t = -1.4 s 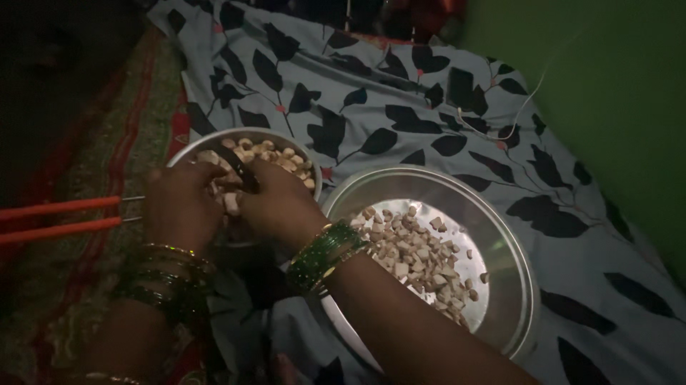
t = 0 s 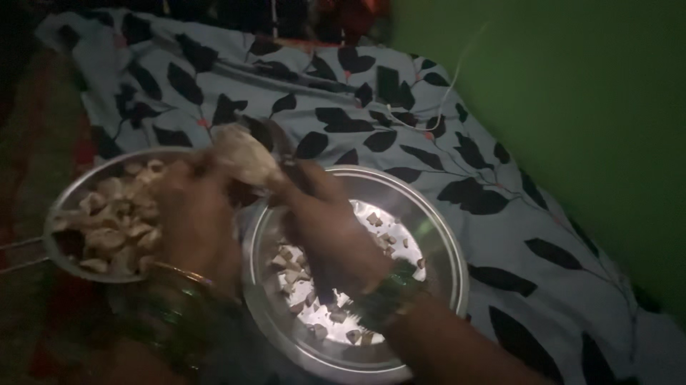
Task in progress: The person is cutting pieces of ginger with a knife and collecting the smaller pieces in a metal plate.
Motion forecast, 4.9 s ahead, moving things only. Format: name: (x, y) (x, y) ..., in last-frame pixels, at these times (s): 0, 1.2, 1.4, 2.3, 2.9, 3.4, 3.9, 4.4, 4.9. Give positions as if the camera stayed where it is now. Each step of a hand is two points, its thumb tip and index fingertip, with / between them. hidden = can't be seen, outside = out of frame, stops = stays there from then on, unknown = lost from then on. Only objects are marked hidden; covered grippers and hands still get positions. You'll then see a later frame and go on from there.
dark kitchen knife: (299, 179) (429, 239) (427, 244) (419, 258) (410, 246) (414, 241) stops
large pale ginger piece: (244, 156) (371, 254) (360, 257) (358, 255) (367, 254) (386, 270) (380, 261) (378, 267) (371, 256)
left hand: (228, 148)/(235, 150) (382, 262)/(381, 253) (379, 250)/(374, 261) (377, 257)/(362, 251) (379, 249)/(372, 250) (398, 254)/(395, 257) (391, 257)/(386, 254) (385, 251)/(377, 261) (377, 242)/(374, 244)
right hand: (275, 177)/(269, 181) (433, 239)/(401, 228) (426, 244)/(397, 246) (416, 261)/(407, 220) (419, 254)/(397, 244) (423, 250)/(398, 237) (422, 246)/(396, 237) (427, 244)/(393, 234) (424, 243)/(398, 228)

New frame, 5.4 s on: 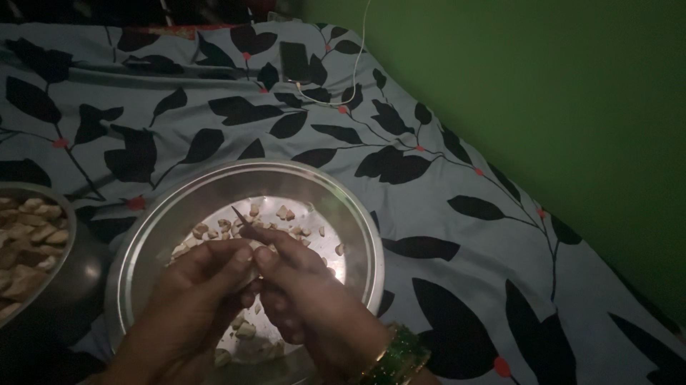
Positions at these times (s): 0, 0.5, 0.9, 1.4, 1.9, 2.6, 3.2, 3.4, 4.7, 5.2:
dark kitchen knife: (263, 244) (268, 262) (270, 249) (266, 257) (267, 241) (285, 241) (265, 239) (264, 241) (302, 247) (291, 253)
large pale ginger piece: (245, 272) (239, 266) (236, 272) (227, 266) (249, 264) (257, 261) (240, 270) (238, 265) (217, 282) (240, 306)
left hand: (244, 248)/(253, 251) (239, 254)/(244, 253) (243, 261)/(247, 260) (248, 263)/(242, 253) (243, 250)/(255, 244) (250, 256)/(261, 248) (259, 257)/(258, 252) (264, 261)/(252, 239) (196, 252)/(219, 254) (241, 270)/(248, 266)
right hand: (262, 249)/(246, 239) (274, 246)/(254, 237) (267, 251)/(249, 238) (271, 248)/(245, 242) (275, 240)/(257, 221) (284, 239)/(289, 202) (269, 237)/(252, 226) (273, 244)/(253, 236) (269, 261)/(274, 255) (275, 256)/(269, 259)

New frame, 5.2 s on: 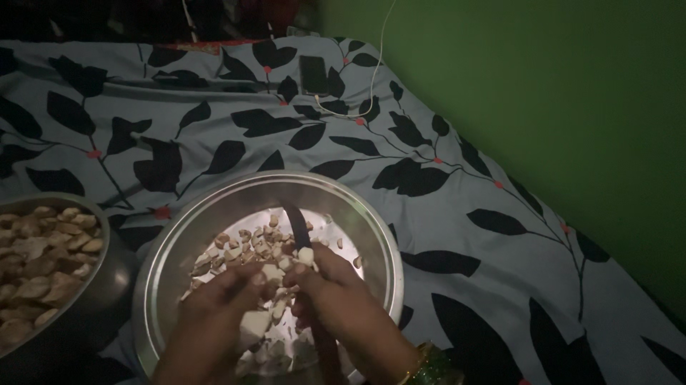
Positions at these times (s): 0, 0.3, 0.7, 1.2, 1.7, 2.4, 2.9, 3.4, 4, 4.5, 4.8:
dark kitchen knife: (308, 263) (301, 261) (280, 257) (283, 255) (277, 257) (281, 257) (291, 264) (278, 267) (286, 255) (278, 262) (265, 266)
large pale ginger piece: (257, 315) (254, 317) (262, 313) (260, 313) (260, 320) (242, 317) (250, 286) (253, 307) (258, 292) (252, 296) (250, 296)
left hand: (258, 280)/(264, 275) (257, 274)/(265, 272) (272, 275)/(277, 273) (257, 278)/(259, 269) (259, 283)/(260, 279) (227, 274)/(248, 277) (254, 278)/(256, 267) (253, 285)/(259, 282) (254, 284)/(253, 275) (256, 289)/(255, 281) (249, 290)/(249, 278)
right hand: (292, 266)/(286, 270) (298, 272)/(294, 248) (282, 268)/(271, 250) (289, 261)/(267, 253) (279, 265)/(260, 254) (286, 264)/(267, 255) (278, 270)/(276, 243) (271, 282)/(259, 254) (290, 264)/(272, 256) (272, 278)/(265, 248) (269, 282)/(252, 265)

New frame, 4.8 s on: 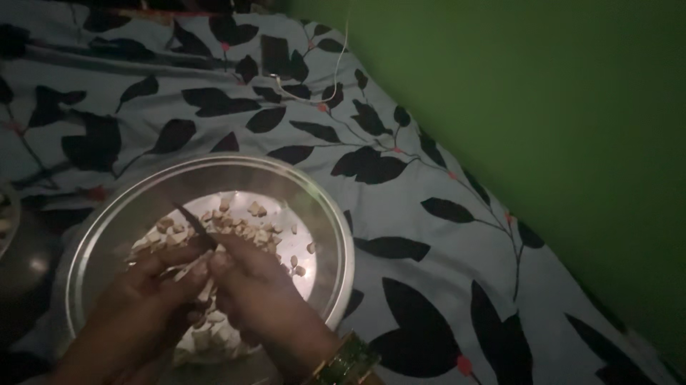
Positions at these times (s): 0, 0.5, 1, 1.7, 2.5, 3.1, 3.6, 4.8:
dark kitchen knife: (212, 245) (223, 256) (228, 237) (220, 241) (216, 240) (220, 236) (211, 242) (235, 246)
large pale ginger piece: (200, 278) (209, 293) (205, 274) (204, 266) (199, 261) (183, 262) (196, 259) (209, 261)
left hand: (199, 272)/(200, 261) (213, 275)/(224, 276) (202, 266)/(206, 261) (213, 270)/(206, 260) (199, 268)/(206, 266) (182, 263)/(185, 254) (202, 262)/(206, 259) (203, 264)/(215, 262)
right hand: (215, 261)/(200, 245) (221, 267)/(203, 259) (228, 255)/(215, 242) (218, 257)/(201, 254) (213, 252)/(198, 243) (224, 254)/(204, 244) (210, 258)/(197, 247) (216, 261)/(216, 233)

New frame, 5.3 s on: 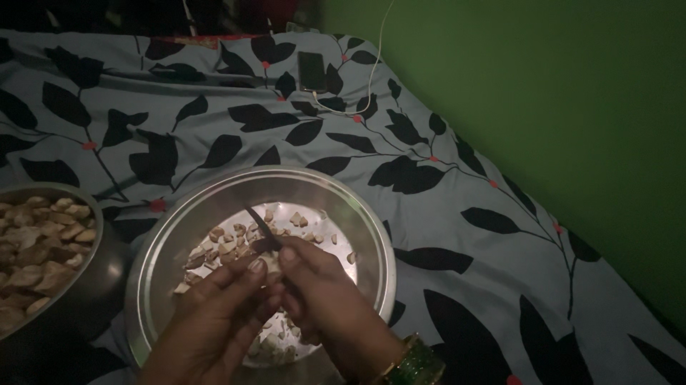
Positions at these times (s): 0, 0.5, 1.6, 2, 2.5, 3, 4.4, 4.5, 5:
dark kitchen knife: (277, 246) (278, 248) (266, 253) (286, 250) (272, 247) (270, 248) (313, 274) (313, 273) (246, 246)
left hand: (254, 268)/(264, 262) (247, 264)/(264, 271) (260, 276)/(265, 271) (243, 263)/(255, 261) (246, 272)/(251, 264) (252, 271)/(262, 276) (271, 292)/(270, 277) (262, 286)/(255, 273) (194, 246)/(199, 225)
right hand: (287, 253)/(267, 247) (266, 266)/(265, 244) (275, 262)/(259, 253) (274, 257)/(270, 236) (274, 260)/(260, 245) (270, 264)/(261, 241) (303, 293)/(306, 278) (304, 291)/(306, 274) (230, 261)/(233, 232)

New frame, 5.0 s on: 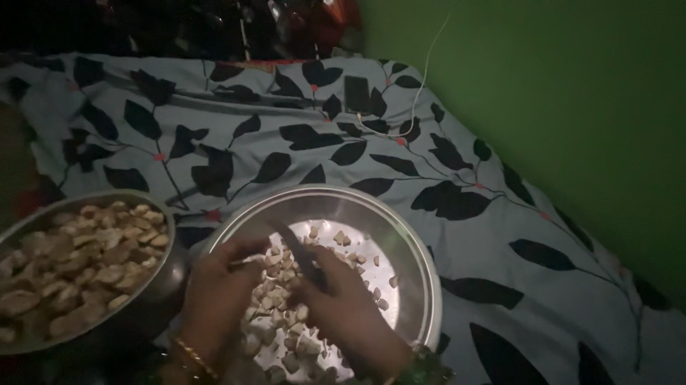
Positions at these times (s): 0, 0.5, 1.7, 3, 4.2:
dark kitchen knife: (309, 267) (210, 258) (136, 270) (262, 246) (341, 288)
handful of ginger chunks: hidden hidden hidden (181, 219) (300, 313)
left hand: (261, 263)/(265, 243) (152, 252)/(141, 221) (149, 294)/(130, 239) (175, 207)/(198, 215) (291, 277)/(311, 284)
right hand: (295, 280)/(296, 252) (196, 280)/(201, 247) (120, 294)/(132, 266) (237, 270)/(242, 239) (327, 302)/(323, 290)

